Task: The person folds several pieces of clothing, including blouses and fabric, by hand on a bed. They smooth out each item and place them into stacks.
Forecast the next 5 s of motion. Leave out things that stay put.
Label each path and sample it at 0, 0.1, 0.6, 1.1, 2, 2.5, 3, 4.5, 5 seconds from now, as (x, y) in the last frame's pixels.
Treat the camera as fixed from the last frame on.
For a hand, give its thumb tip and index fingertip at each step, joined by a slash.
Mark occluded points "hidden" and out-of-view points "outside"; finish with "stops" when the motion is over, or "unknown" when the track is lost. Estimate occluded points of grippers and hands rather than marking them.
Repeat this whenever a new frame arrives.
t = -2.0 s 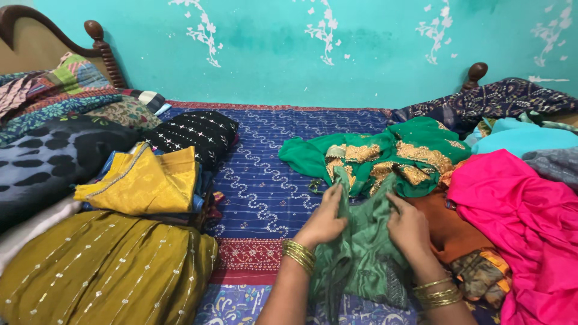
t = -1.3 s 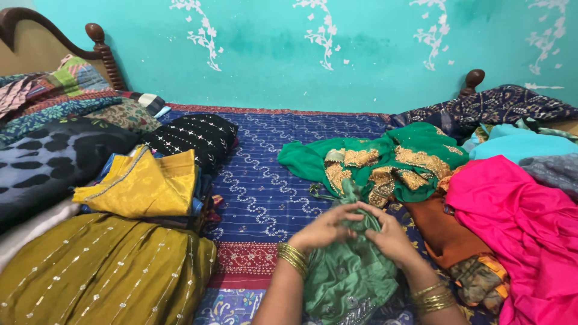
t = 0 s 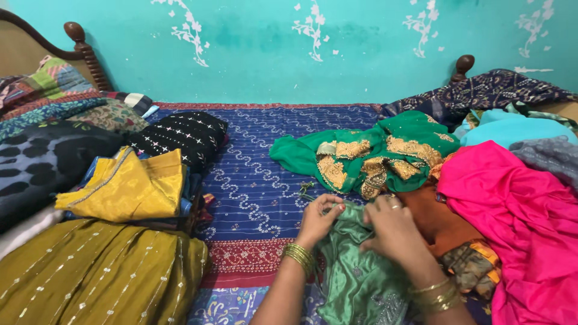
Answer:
light green satin blouse: (359, 268) (358, 271) (359, 271) (357, 271) (336, 253) (352, 195) (357, 189) (336, 241) (320, 242)
left hand: (342, 207)/(342, 202) (343, 207)/(343, 200) (337, 208)/(339, 189) (338, 215)/(344, 187) (297, 182)/(296, 175) (290, 180)/(290, 168) (288, 184)/(288, 172) (336, 260)/(325, 212) (336, 271)/(321, 224)
right hand: (366, 250)/(369, 219) (346, 259)/(352, 231) (345, 243)/(334, 235) (349, 218)/(351, 199) (356, 257)/(360, 236) (397, 212)/(404, 203) (428, 199)/(424, 184) (378, 242)/(395, 220) (343, 226)/(343, 218)

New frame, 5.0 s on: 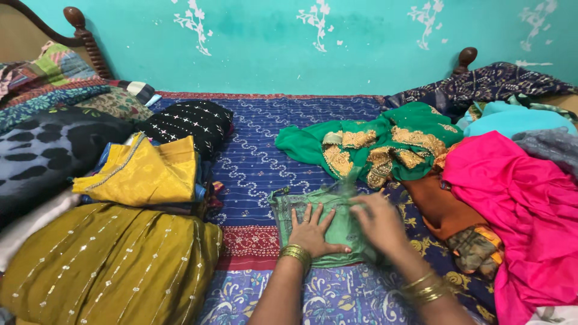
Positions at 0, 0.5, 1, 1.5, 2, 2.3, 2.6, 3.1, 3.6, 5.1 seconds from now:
light green satin blouse: (332, 226) (338, 226) (320, 225) (332, 226) (320, 225) (323, 227) (319, 231) (318, 228) (316, 229) (341, 223)
left hand: (348, 253)/(331, 210) (329, 256)/(324, 215) (337, 255)/(333, 220) (340, 248)/(328, 212) (313, 212)/(305, 200) (322, 224)/(323, 211) (285, 200)/(266, 196) (287, 193)/(287, 194) (257, 188)/(246, 181) (324, 234)/(320, 211)
right hand: (355, 209)/(355, 202) (397, 210)/(412, 207) (328, 246)/(325, 216) (370, 209)/(371, 203) (306, 248)/(320, 220) (335, 215)/(340, 202) (330, 231)/(335, 209) (328, 229)/(332, 209) (329, 231)/(333, 210) (357, 218)/(367, 200)

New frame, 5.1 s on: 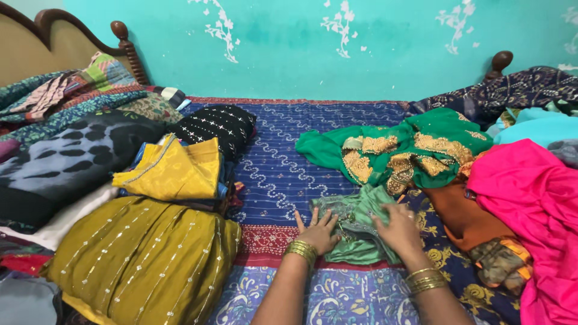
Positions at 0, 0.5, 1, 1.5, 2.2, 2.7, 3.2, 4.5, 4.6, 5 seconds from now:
light green satin blouse: (356, 227) (366, 226) (366, 224) (362, 227) (341, 232) (337, 233) (350, 236) (326, 239) (322, 236) (325, 228)
left hand: (339, 237)/(336, 215) (337, 239)/(344, 216) (347, 234)/(331, 203) (346, 234)/(340, 208) (344, 238)/(329, 212) (385, 244)/(382, 220) (362, 275)/(366, 255) (335, 234)/(330, 221) (339, 225)/(337, 219) (374, 232)/(350, 226)
right hand: (373, 224)/(383, 206) (414, 206)/(413, 206) (403, 202)/(411, 191) (388, 228)/(364, 216) (381, 248)/(404, 224) (388, 247)/(421, 233) (423, 231)/(428, 235) (362, 241)/(370, 232) (364, 237)/(374, 232) (367, 230)/(361, 230)

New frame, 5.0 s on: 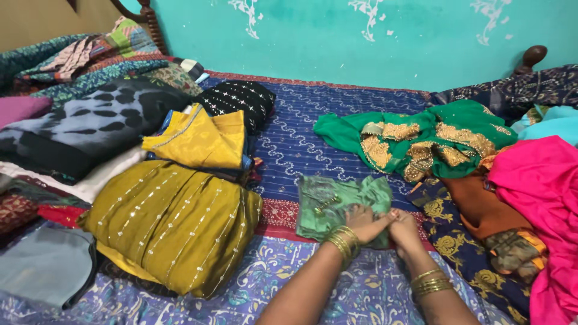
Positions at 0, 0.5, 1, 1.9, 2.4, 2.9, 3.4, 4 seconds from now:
light green satin blouse: (343, 208) (319, 202) (333, 218) (341, 245) (338, 237) (256, 146) (191, 146) (187, 141)
left hand: (394, 214)/(368, 208) (305, 208)/(293, 207) (330, 217)/(333, 218) (324, 247)/(321, 235) (309, 227)/(298, 218) (220, 123)/(191, 115) (153, 142)/(163, 133) (200, 135)/(185, 121)
right hand: (384, 213)/(378, 213) (313, 218)/(311, 206) (347, 203)/(353, 203) (351, 228)/(354, 215) (367, 228)/(366, 223) (275, 148)/(315, 106) (201, 145)/(213, 135) (246, 139)/(243, 140)

